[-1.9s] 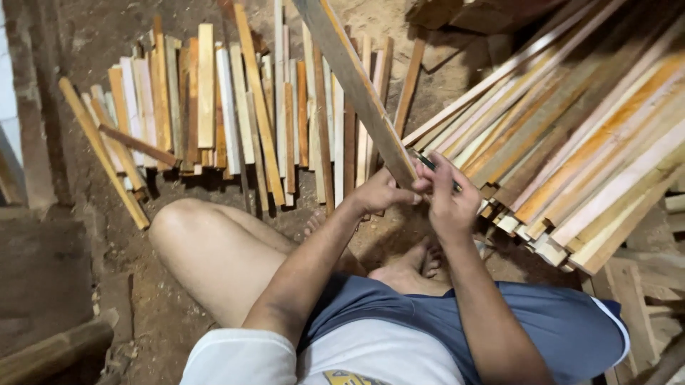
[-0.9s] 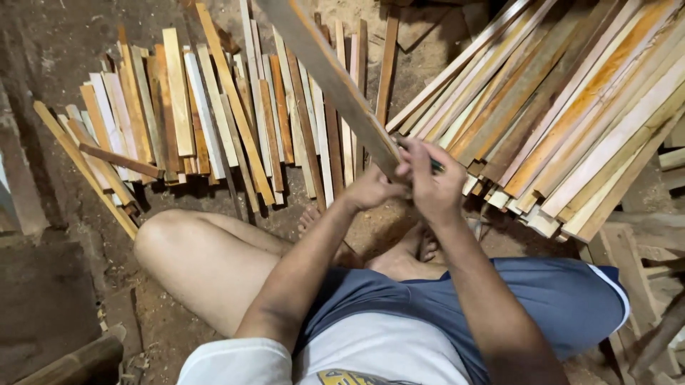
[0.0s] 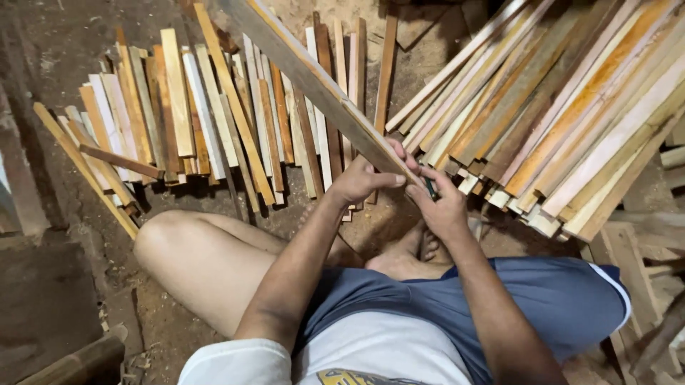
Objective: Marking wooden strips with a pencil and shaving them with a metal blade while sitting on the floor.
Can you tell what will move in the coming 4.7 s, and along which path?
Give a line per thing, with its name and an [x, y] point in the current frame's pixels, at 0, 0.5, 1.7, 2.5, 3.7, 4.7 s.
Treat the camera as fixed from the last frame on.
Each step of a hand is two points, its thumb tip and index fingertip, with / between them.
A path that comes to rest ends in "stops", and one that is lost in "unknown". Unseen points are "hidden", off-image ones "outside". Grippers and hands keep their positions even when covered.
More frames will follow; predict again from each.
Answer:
long flat metal blade: [326, 98] [374, 137] [396, 152] [342, 116] [338, 102] [311, 110]
short green pencil: [429, 186] [448, 144] [416, 91] [441, 196] [444, 182] [458, 192]
tan wooden strip with orange edge: [337, 92] [380, 123] [401, 136] [349, 108] [349, 95] [317, 98]
left hand: [408, 185]/[405, 155] [420, 196]/[421, 166] [425, 217]/[435, 191] [414, 174]/[405, 148] [415, 186]/[411, 158] [376, 157]/[368, 130]
right hand: [410, 187]/[420, 168] [447, 130]/[436, 118] [405, 74]/[389, 68] [422, 201]/[429, 180] [437, 172]/[438, 155] [447, 183]/[438, 182]

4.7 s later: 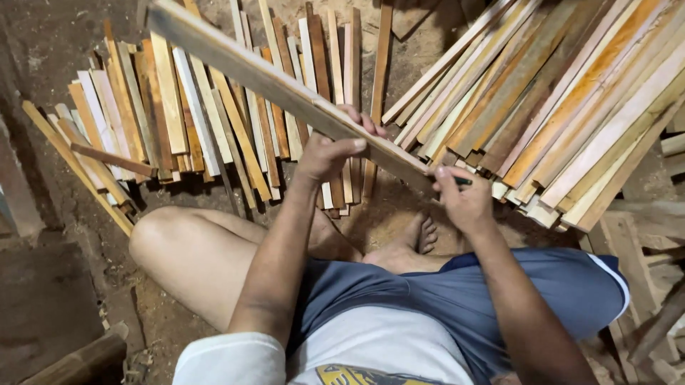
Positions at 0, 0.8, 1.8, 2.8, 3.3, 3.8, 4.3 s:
long flat metal blade: [294, 105] [454, 123] [377, 111] [391, 100] [376, 108] [311, 114] [306, 114]
short green pencil: [452, 179] [528, 202] [405, 206] hidden hidden [405, 202] [407, 203]
tan wooden strip with orange edge: [300, 92] [559, 136] hidden hidden hidden hidden hidden
orange-brown wooden strip with pale side: [381, 75] [381, 75] [381, 75] [379, 130] [335, 105] [305, 115] [297, 108]
left hand: [365, 149]/[355, 122] [463, 239]/[479, 209] [384, 145]/[386, 141] [400, 188]/[401, 188] [392, 184]/[390, 164] [389, 192]/[386, 168] [381, 180]/[376, 153]
right hand: [440, 170]/[431, 170] [504, 188]/[536, 174] [387, 206]/[397, 190] [398, 190]/[412, 174] [399, 200]/[409, 181] [392, 209]/[394, 189] [392, 209]/[395, 188]

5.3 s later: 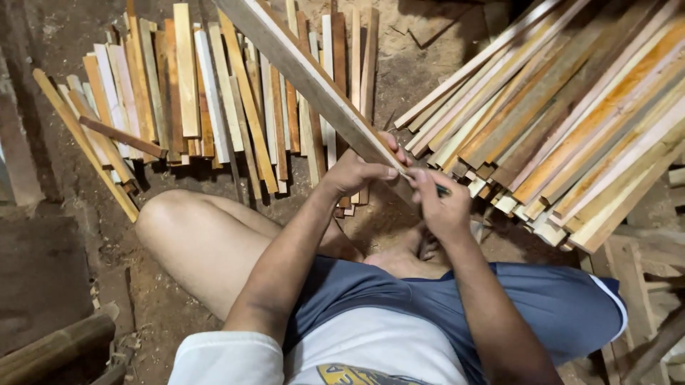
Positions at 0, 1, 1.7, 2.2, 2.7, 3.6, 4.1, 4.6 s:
long flat metal blade: [316, 96] [404, 130] [405, 128] [357, 92] [351, 96] [407, 102] [539, 105] [457, 121]
short green pencil: [430, 184] [444, 56] [454, 45] [428, 171] [432, 158] [437, 222] [501, 196] [578, 165]
orange-brown wooden strip with pale side: [326, 88] [417, 124] [420, 123] [370, 90] [362, 89] [426, 94] [629, 92] hidden
left hand: [401, 176]/[398, 144] [425, 231]/[436, 211] [423, 230]/[430, 212] [406, 201]/[412, 174] [409, 184]/[414, 148] [433, 198]/[440, 166] [523, 154]/[522, 145] [458, 157]/[454, 155]
right hand: [419, 170]/[407, 171] [437, 54]/[433, 22] [447, 31]/[433, 12] [414, 160]/[403, 157] [412, 150]/[406, 149] [426, 219]/[427, 203] [535, 166]/[576, 159] [544, 160]/[578, 147]

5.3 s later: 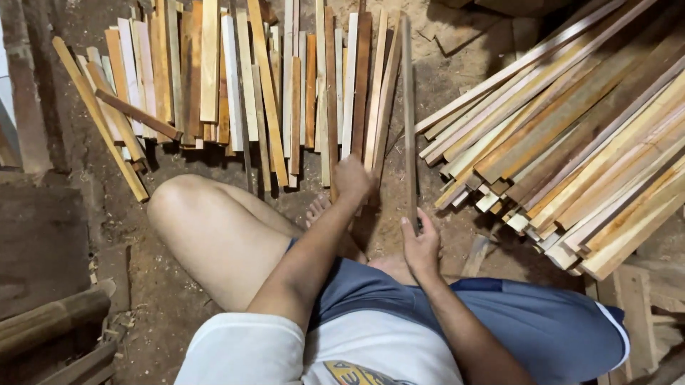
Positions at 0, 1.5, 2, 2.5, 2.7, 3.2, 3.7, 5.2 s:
long flat metal blade: [409, 123] [359, 94] [368, 96] [371, 94] [372, 94] [397, 98] [381, 89] [343, 91]
short green pencil: hidden [435, 205] [441, 206] [442, 202] [443, 204] [458, 147] [469, 180] [474, 215]
reddish-brown wooden strip with yellow side: [361, 96] [367, 85] [372, 91] [382, 90] [385, 91] [429, 86] [431, 85] [399, 80]
left hand: [375, 172]/[358, 170] [421, 183]/[417, 154] [427, 189]/[423, 159] [430, 191]/[427, 161] [431, 188]/[428, 160] [439, 215]/[450, 183] [443, 199]/[446, 165] [414, 164]/[410, 132]
right hand: [400, 219]/[414, 207] [417, 211]/[427, 195] [419, 210]/[432, 193] [420, 207]/[432, 191] [420, 209]/[433, 193] [459, 141]/[455, 128] [460, 169]/[454, 164] [460, 207]/[458, 202]

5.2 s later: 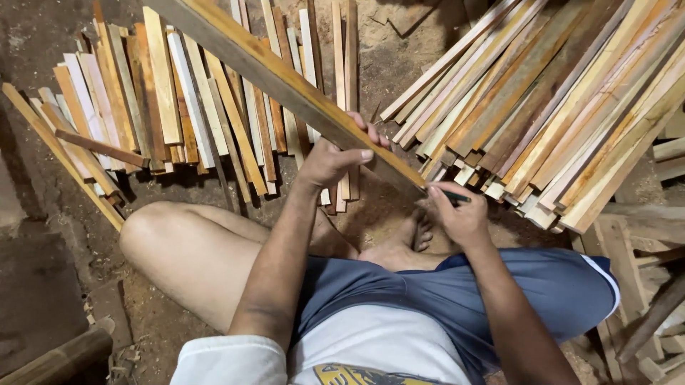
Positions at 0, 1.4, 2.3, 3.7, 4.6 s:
long flat metal blade: [289, 98] [378, 136] [336, 111] [350, 142] [406, 123]
short green pencil: [447, 195] [413, 122] [421, 169] [437, 229] [576, 141]
reddish-brown wooden strip with yellow side: [300, 86] [389, 124] [346, 99] [419, 123] hidden
left hand: [375, 157]/[364, 126] [409, 195]/[416, 170] [403, 179]/[404, 146] [373, 161]/[385, 120] [420, 195]/[423, 173]
right hand: [432, 190]/[430, 185] [393, 106]/[380, 113] [401, 158]/[392, 156] [419, 220]/[432, 204] [546, 139]/[569, 124]

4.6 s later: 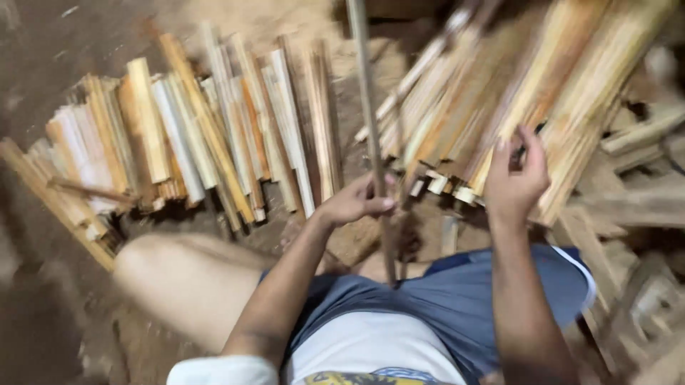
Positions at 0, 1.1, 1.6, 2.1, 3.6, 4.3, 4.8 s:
long flat metal blade: [374, 139] [290, 127] [296, 129] [290, 122] [343, 112] [280, 110] [273, 121]
short green pencil: [528, 142] [374, 166] [353, 178] [351, 170] hidden hidden hidden
long green pencil: hidden [351, 193] [351, 193] [351, 193] [384, 192] [377, 202] [383, 203]
thin pale wooden strip: [303, 110] [303, 110] [303, 110] [303, 110] [314, 115] [242, 103] [264, 117]
left hand: [395, 205]/[396, 184] [303, 148]/[314, 153] [308, 149]/[320, 156] [317, 152]/[314, 150] [354, 182]/[350, 176] [361, 182]/[357, 164] [361, 187]/[352, 164]
right hand: [502, 142]/[520, 127] [381, 183]/[384, 181] [363, 177]/[367, 183] [360, 192]/[368, 190] [362, 192]/[374, 174] [364, 196]/[364, 168] [368, 207]/[370, 182]

